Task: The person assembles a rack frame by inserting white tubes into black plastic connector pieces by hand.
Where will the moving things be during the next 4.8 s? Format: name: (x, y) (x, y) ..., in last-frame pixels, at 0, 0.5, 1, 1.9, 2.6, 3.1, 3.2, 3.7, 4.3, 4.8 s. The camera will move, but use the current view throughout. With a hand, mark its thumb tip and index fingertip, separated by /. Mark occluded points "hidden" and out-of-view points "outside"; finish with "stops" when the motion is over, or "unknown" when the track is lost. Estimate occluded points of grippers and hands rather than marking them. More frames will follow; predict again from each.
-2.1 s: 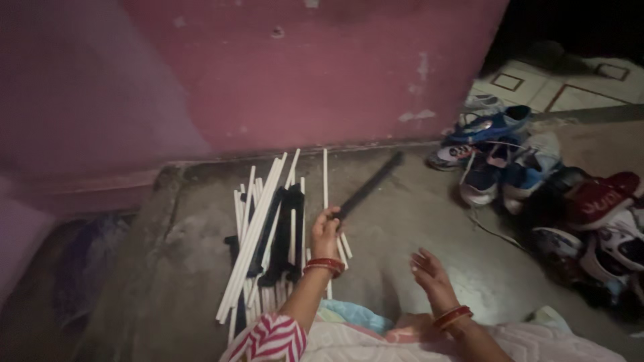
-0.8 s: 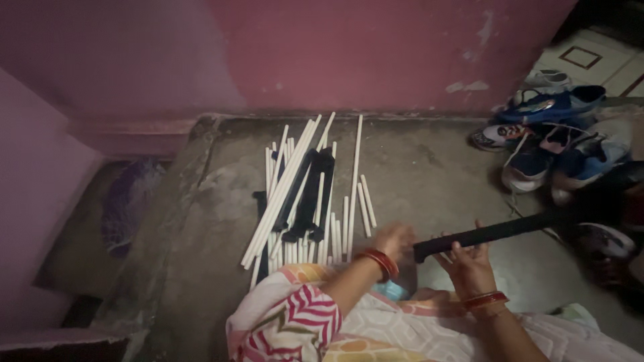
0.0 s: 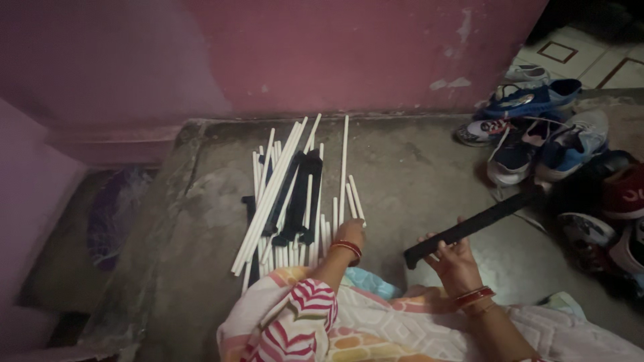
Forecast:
black plastic connector bar: (473, 224) (470, 223) (470, 223) (469, 222) (465, 223) (464, 223) (463, 222) (460, 215) (465, 211) (465, 210)
short white tube: (352, 205) (352, 205) (352, 205) (348, 195) (348, 190) (368, 200) (368, 202) (360, 196) (415, 225) (423, 232)
left hand: (360, 227)/(363, 223) (360, 232)/(362, 230) (360, 231)/(361, 229) (343, 215)/(340, 211) (312, 190)/(313, 186) (355, 199)/(353, 195) (358, 199)/(355, 194) (330, 189)/(326, 182) (377, 196)/(376, 186) (387, 202)/(388, 190)
right hand: (440, 243)/(456, 217) (436, 243)/(452, 216) (438, 243)/(455, 216) (446, 242)/(450, 215) (451, 245)/(450, 217) (450, 245)/(449, 216) (451, 246)/(450, 216) (451, 242)/(451, 220) (463, 235)/(459, 209) (463, 231)/(463, 207)

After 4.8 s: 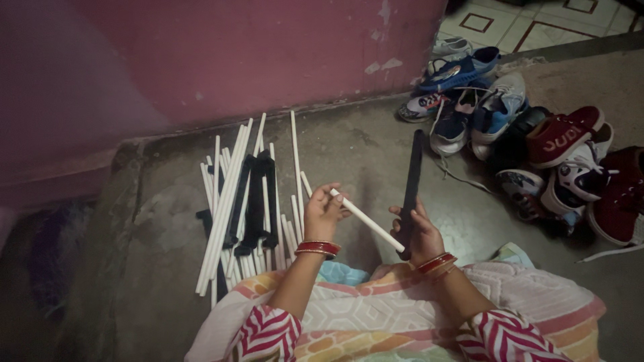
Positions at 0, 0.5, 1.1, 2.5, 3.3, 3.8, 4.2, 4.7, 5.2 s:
black plastic connector bar: (412, 192) (425, 186) (432, 182) (421, 183) (408, 185) (411, 184) (411, 187) (402, 185) (403, 183)
short white tube: (367, 220) (365, 216) (368, 219) (366, 242) (367, 252) (367, 252) (365, 253) stops
left hand: (339, 197)/(338, 185) (340, 195)/(337, 185) (347, 201)/(340, 197) (350, 241)/(348, 238) (366, 256)/(366, 254) (374, 256)/(371, 256) (382, 257)/(388, 252) (383, 256)/(384, 256) (379, 258)/(377, 257)
right hand: (413, 212)/(410, 189) (418, 207)/(414, 198) (420, 207)/(425, 188) (410, 213)/(415, 193) (404, 218)/(407, 194) (404, 215)/(404, 204) (406, 217)/(407, 200) (399, 222)/(397, 208) (399, 223)/(400, 200)

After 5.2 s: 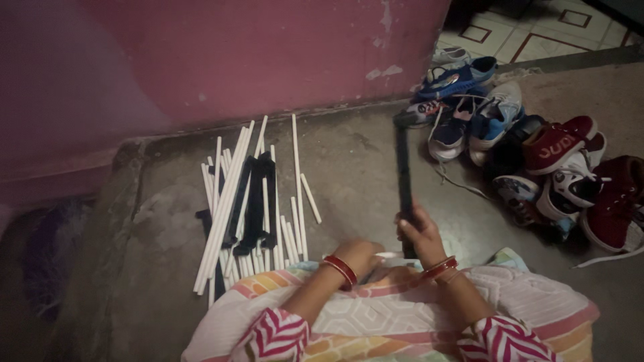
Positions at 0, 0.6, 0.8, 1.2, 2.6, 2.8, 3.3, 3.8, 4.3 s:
black plastic connector bar: (406, 186) (416, 185) (413, 186) (411, 188) (391, 195) (397, 193) (406, 188) (413, 186) (390, 195)
short white tube: (364, 256) (369, 250) (368, 254) (372, 256) (372, 268) (373, 266) (369, 259) (379, 257) (371, 273)
left hand: (381, 259)/(379, 259) (388, 269)/(385, 256) (383, 259)/(385, 253) (379, 258)/(380, 257) (390, 272)/(393, 269) (389, 270)/(397, 261) (386, 268)/(387, 260) (379, 263)/(373, 262) (392, 279)/(394, 279)
right hand: (402, 225)/(403, 202) (410, 215)/(410, 198) (407, 219)/(410, 197) (407, 221)/(411, 196) (398, 231)/(397, 203) (397, 225)/(394, 214) (402, 221)/(400, 210) (413, 220)/(412, 201) (399, 234)/(395, 207)

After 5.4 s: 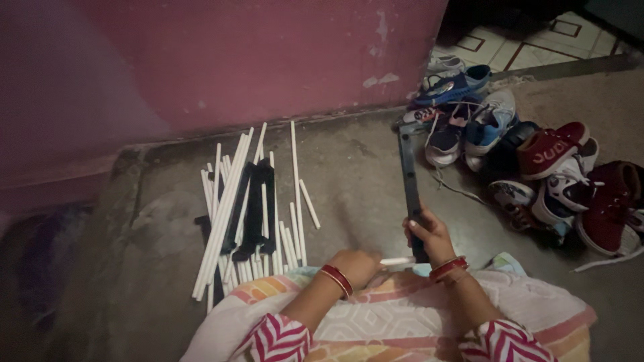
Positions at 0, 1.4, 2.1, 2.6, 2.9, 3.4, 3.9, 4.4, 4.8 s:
black plastic connector bar: (412, 193) (387, 202) (411, 190) (378, 203) (392, 201) (408, 189) (411, 189) (387, 213) (400, 233)
short white tube: (377, 262) (368, 277) (380, 262) (372, 280) (373, 279) (378, 262) (380, 259) (398, 194) (436, 173)
left hand: (384, 273)/(372, 267) (411, 288)/(392, 272) (386, 271)/(377, 264) (395, 280)/(397, 276) (405, 287)/(393, 270) (380, 268)/(377, 268) (380, 275)/(378, 261) (371, 223)/(381, 220) (352, 227)/(374, 226)
right hand: (410, 224)/(411, 200) (391, 237)/(392, 209) (409, 221)/(407, 206) (388, 240)/(383, 218) (394, 234)/(394, 208) (408, 222)/(406, 202) (411, 222)/(413, 197) (411, 225)/(413, 208) (425, 219)/(417, 213)

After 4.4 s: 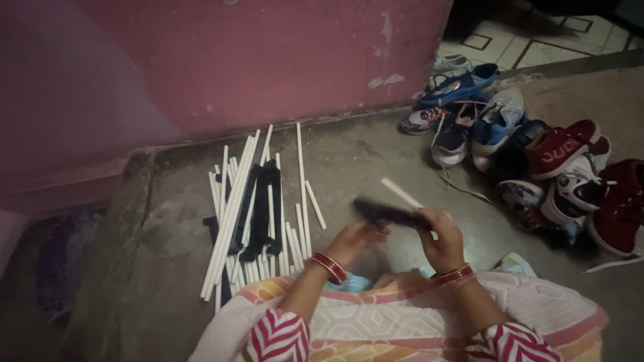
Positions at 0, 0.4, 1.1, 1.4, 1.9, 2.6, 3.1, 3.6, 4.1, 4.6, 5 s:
black plastic connector bar: (392, 214) (405, 234) (410, 215) (419, 213) (419, 212) (421, 206) (436, 204) (441, 201) (442, 199) (451, 200) (452, 199)
short white tube: (404, 195) (442, 174) (401, 142) (408, 141) (408, 139) (403, 134) (429, 123) (438, 119) (440, 118) (450, 118) (448, 119)
short white tube: (315, 205) (315, 205) (315, 205) (315, 205) (315, 205) (323, 206) (328, 208) (373, 227) (379, 229) (383, 230) (385, 235)
left hand: (375, 224)/(386, 221) (356, 228)/(379, 227) (391, 258)/(392, 235) (362, 232)/(358, 219) (331, 235)/(331, 230) (330, 227)/(331, 226) (312, 199)/(311, 194) (342, 202)/(344, 195) (351, 206)/(352, 202) (363, 212)/(359, 208) (370, 226)/(368, 218)
right hand: (417, 226)/(418, 209) (431, 220)/(423, 214) (401, 229)/(397, 225) (410, 226)/(407, 222) (410, 225)/(407, 219) (413, 222)/(409, 211) (435, 213)/(427, 202) (441, 211)/(430, 200) (441, 211)/(431, 199) (447, 210)/(441, 200) (447, 211)/(441, 199)

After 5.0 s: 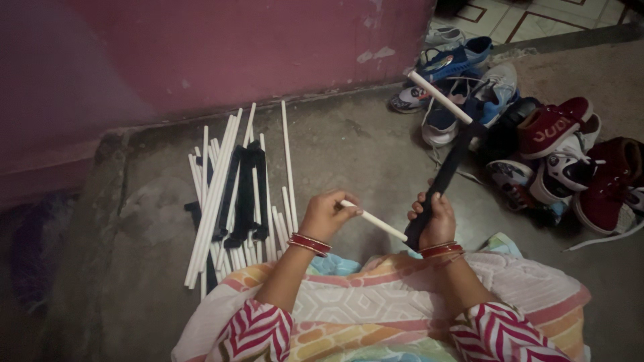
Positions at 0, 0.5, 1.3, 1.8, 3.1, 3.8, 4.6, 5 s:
black plastic connector bar: (443, 181) (438, 180) (426, 182) (411, 182) (414, 181) (416, 181) (419, 184) (421, 162)
short white tube: (440, 98) (427, 99) (398, 104) (360, 116) (370, 116) (374, 112) (385, 111) (379, 95)
short white tube: (373, 220) (370, 226) (365, 237) (364, 254) (366, 248) (364, 244) (364, 241) (373, 225)
left hand: (358, 210)/(356, 202) (359, 219)/(359, 221) (395, 250)/(394, 247) (407, 266)/(392, 258) (416, 264)/(396, 254) (409, 262)/(395, 251) (397, 249)/(398, 250) (400, 242)/(404, 228)
right hand: (437, 193)/(431, 182) (431, 194)/(428, 182) (421, 197)/(417, 194) (410, 204)/(405, 198) (411, 201)/(408, 199) (411, 201)/(410, 197) (405, 203)/(407, 200) (408, 189)/(425, 165)

